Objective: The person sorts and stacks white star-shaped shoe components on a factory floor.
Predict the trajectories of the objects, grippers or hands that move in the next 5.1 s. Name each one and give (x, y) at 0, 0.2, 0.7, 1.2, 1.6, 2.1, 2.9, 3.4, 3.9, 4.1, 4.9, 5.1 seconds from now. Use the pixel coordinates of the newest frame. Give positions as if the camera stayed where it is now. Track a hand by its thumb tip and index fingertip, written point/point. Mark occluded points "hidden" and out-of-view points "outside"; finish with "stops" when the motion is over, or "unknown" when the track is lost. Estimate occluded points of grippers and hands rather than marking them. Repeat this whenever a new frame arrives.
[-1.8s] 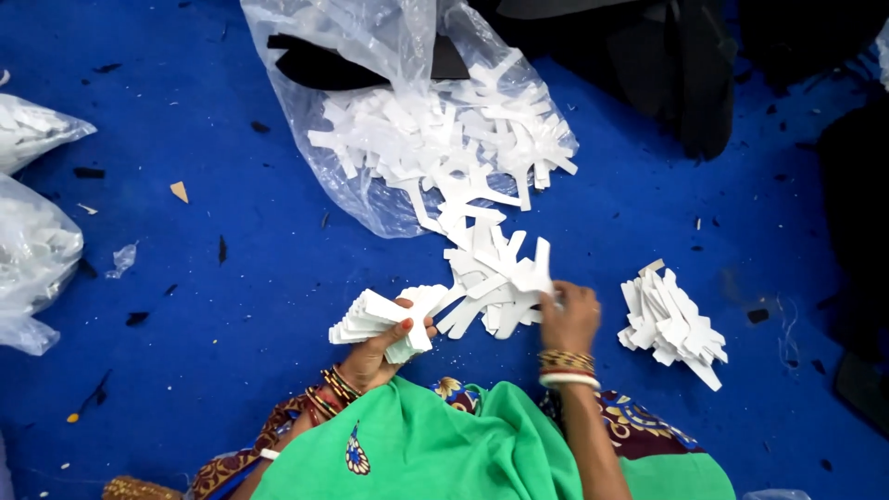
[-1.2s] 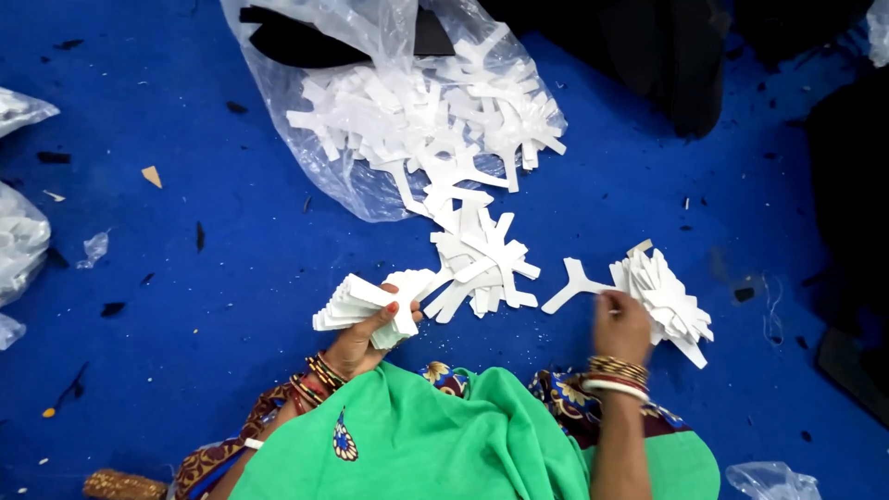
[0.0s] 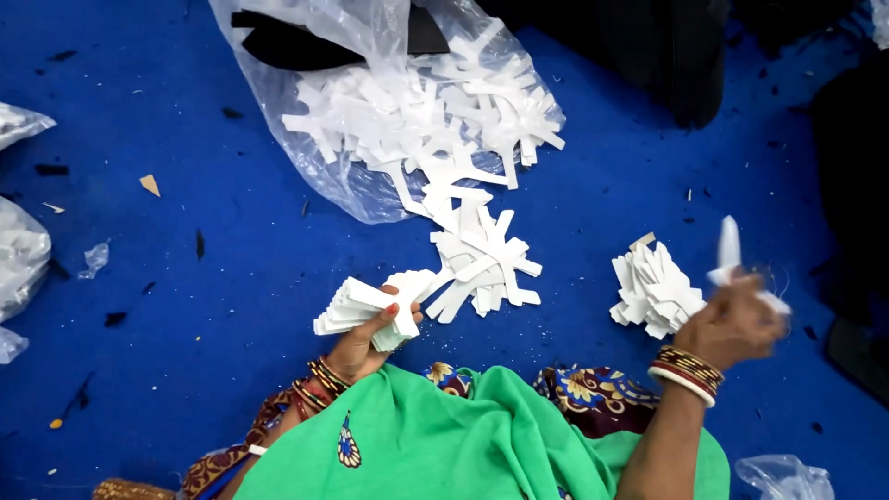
white Y-shaped piece: (732, 278) (685, 300) hidden hidden hidden hidden hidden hidden hidden hidden hidden hidden
white Y-shaped piece: (501, 253) (501, 253) (501, 253) (521, 273) (702, 293) hidden hidden hidden hidden hidden hidden hidden
white Y-shaped piece: hidden hidden hidden hidden (498, 255) (498, 255) (504, 286) (513, 282) (418, 287) (412, 289) hidden hidden
white Y-shaped piece: hidden hidden hidden hidden hidden hidden hidden hidden hidden (498, 262) (511, 273) (510, 285)
right hand: (724, 291)/(732, 276) (667, 325)/(681, 295) (507, 271)/(517, 254) (524, 275)/(535, 269) (718, 289)/(731, 285) (598, 283)/(639, 267) (521, 301)/(536, 296) (519, 286)/(530, 272) (416, 306)/(426, 299) (446, 295)/(451, 290) (521, 288)/(521, 279) (517, 294)/(523, 284)

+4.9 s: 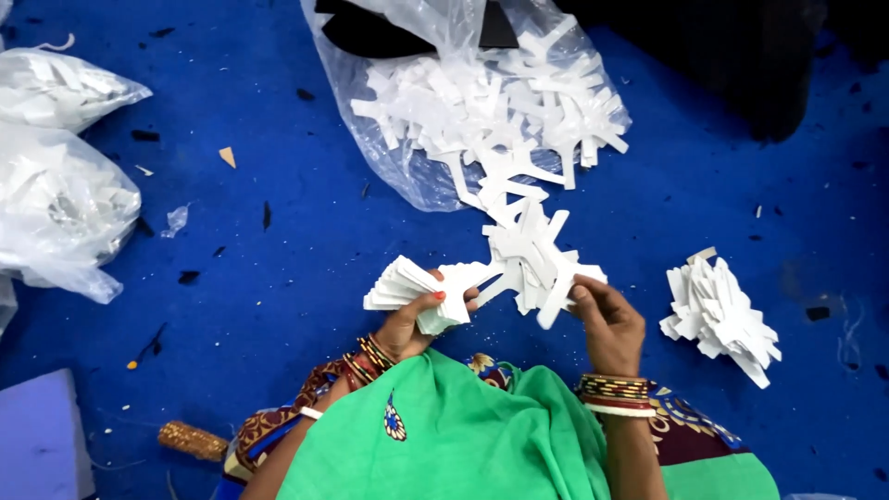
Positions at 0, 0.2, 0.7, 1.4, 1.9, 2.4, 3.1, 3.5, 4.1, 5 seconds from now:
white Y-shaped piece: (565, 275) (562, 287) (488, 285) (734, 324) hidden hidden hidden hidden hidden hidden
white Y-shaped piece: hidden hidden hidden hidden (535, 277) (524, 275) (670, 300) (730, 315) hidden hidden
white Y-shaped piece: hidden hidden hidden hidden hidden hidden hidden hidden (527, 240) (580, 277)
right hand: (576, 292)/(576, 283) (569, 297)/(576, 288) (505, 296)/(506, 278) (713, 336)/(743, 334) (603, 299)/(608, 296) (496, 303)/(498, 288) (714, 306)/(722, 308) (776, 357)/(825, 373) (510, 265)/(528, 233) (595, 300)/(593, 280)

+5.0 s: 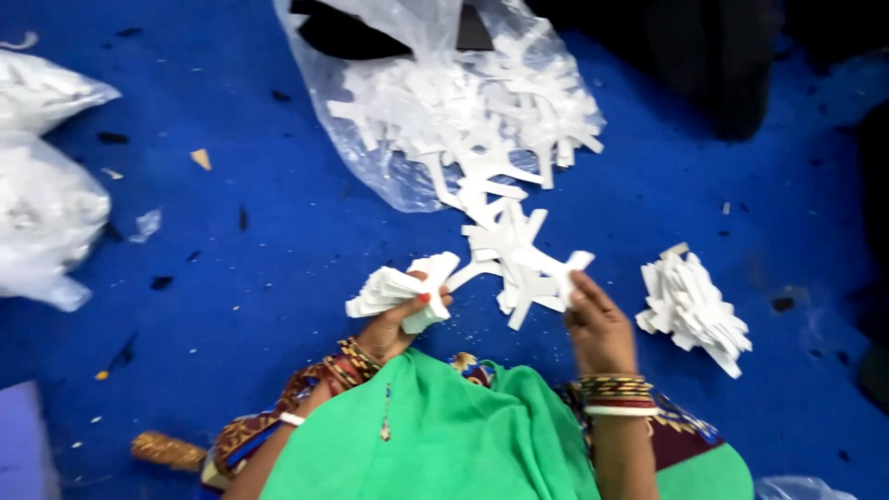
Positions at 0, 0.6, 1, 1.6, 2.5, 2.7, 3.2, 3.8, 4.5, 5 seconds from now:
white Y-shaped piece: (561, 274) (438, 290) hidden hidden hidden hidden hidden hidden hidden hidden
white Y-shaped piece: hidden (520, 281) (544, 295) (528, 303) (565, 321) stops
white Y-shaped piece: hidden hidden hidden (530, 297) (615, 311) (594, 306) (576, 326) (568, 320) stops
white Y-shaped piece: hidden hidden hidden hidden hidden hidden hidden (531, 255) (553, 256) (588, 304)
right hand: (577, 295)/(574, 276) (511, 286)/(521, 271) (549, 304)/(564, 295) (534, 313)/(550, 292) (652, 320)/(652, 309) (630, 320)/(628, 307) (604, 340)/(611, 323) (613, 271)/(626, 264) (590, 261)/(591, 258) (631, 304)/(633, 299)

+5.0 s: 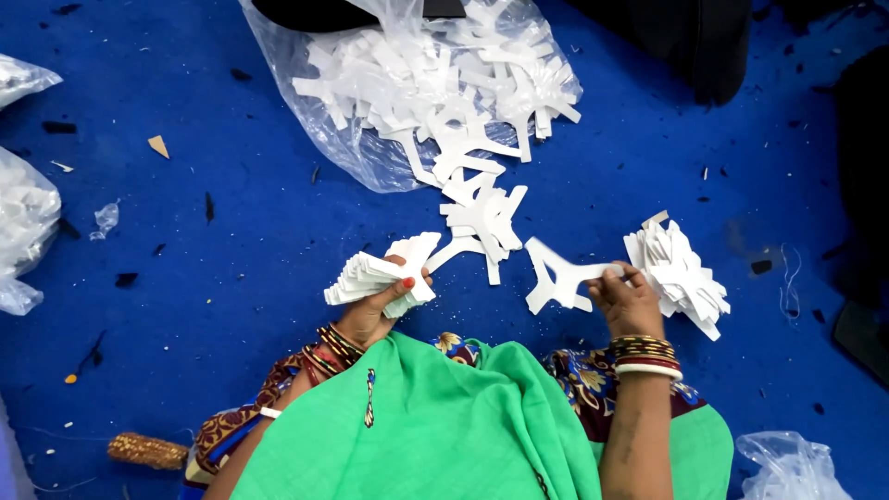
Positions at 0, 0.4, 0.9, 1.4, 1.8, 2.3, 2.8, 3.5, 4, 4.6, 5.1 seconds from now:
white Y-shaped piece: (567, 274) (554, 294) (550, 294) (550, 294) hidden hidden hidden hidden hidden hidden hidden
white Y-shaped piece: hidden (497, 217) (492, 220) (586, 273) (548, 286) stops
white Y-shaped piece: hidden hidden hidden hidden (480, 217) (468, 205) (538, 253) (678, 277) hidden hidden hidden
white Y-shaped piece: hidden hidden hidden hidden hidden hidden hidden (479, 209) (483, 211) (534, 220) (687, 267)
right hand: (609, 271)/(611, 265) (593, 304)/(615, 297) (503, 238)/(519, 238) (578, 291)/(581, 289) (530, 280)/(542, 286) (458, 221)/(467, 200) (548, 252)/(548, 242) (666, 272)/(709, 264) (487, 224)/(503, 201) (534, 224)/(539, 219) (693, 275)/(697, 271)

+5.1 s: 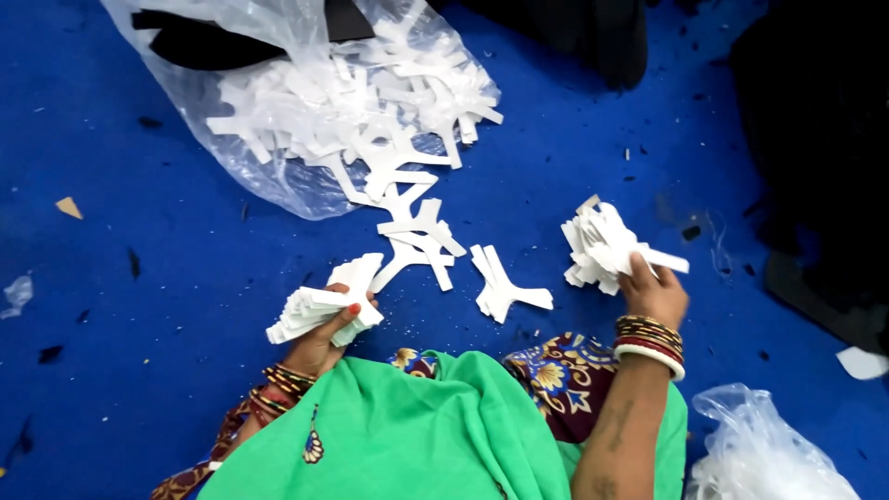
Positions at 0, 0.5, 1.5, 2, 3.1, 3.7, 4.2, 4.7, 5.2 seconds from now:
white Y-shaped piece: (428, 225) (425, 229) (515, 292) (513, 296) hidden hidden hidden hidden hidden
white Y-shaped piece: hidden hidden (437, 245) (433, 248) (508, 298) (508, 298) (508, 298) hidden hidden
white Y-shaped piece: (406, 254) (406, 254) (406, 254) (406, 254) (406, 254) (427, 262) (409, 302) (466, 304) (501, 297)
right hand: (637, 258)/(641, 253) (430, 241)/(428, 229) (521, 270)/(522, 254) (428, 248)/(430, 227) (462, 282)/(468, 273) (457, 271)/(454, 258) (422, 289)/(440, 278) (480, 305)/(482, 302) (521, 313)/(516, 286)

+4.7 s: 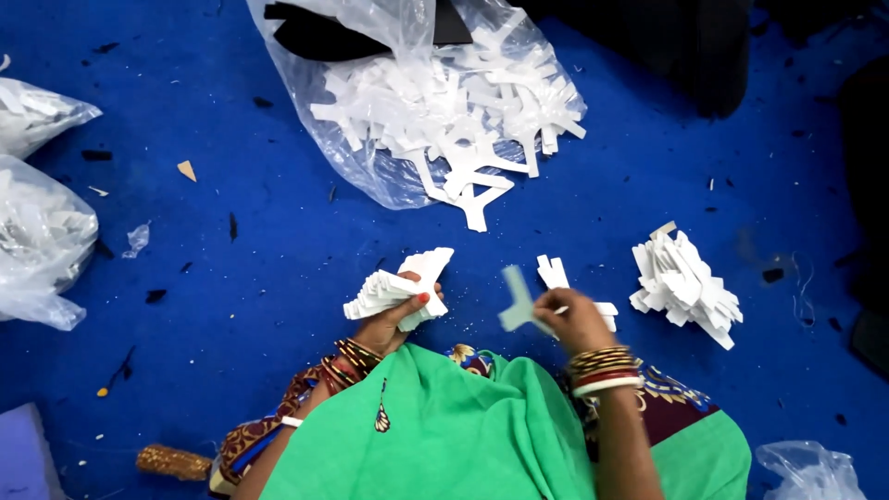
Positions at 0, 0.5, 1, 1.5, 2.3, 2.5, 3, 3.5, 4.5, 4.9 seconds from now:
stack of white Y-shaped pieces: (400, 290) (399, 291) (401, 288) (397, 292) (404, 290) (398, 288) (380, 309) (303, 297) (168, 320) hidden
white Y-shaped piece: (524, 308) (558, 307) (552, 310) (429, 274) hidden hidden hidden hidden hidden hidden
clear plastic bag of white pieces: (415, 89) (415, 89) (415, 89) (415, 89) (415, 89) (415, 89) (415, 89) (415, 89) (415, 89) (423, 60)
left hand: (425, 298)/(418, 279) (424, 299)/(418, 280) (426, 298)/(421, 279) (415, 293)/(422, 270) (438, 301)/(429, 282) (425, 294)/(421, 267) (364, 303)/(397, 291) (292, 293)/(314, 291) (258, 186)/(230, 218) (333, 112)/(293, 73)
right hand: (535, 312)/(536, 309) (573, 326)/(571, 298) (543, 310)/(562, 301) (430, 292)/(438, 278) (478, 252)/(435, 239) (484, 253)/(437, 242) (407, 295)/(406, 278) (330, 284)/(342, 262) (446, 102)/(453, 98) (413, 56)/(424, 19)

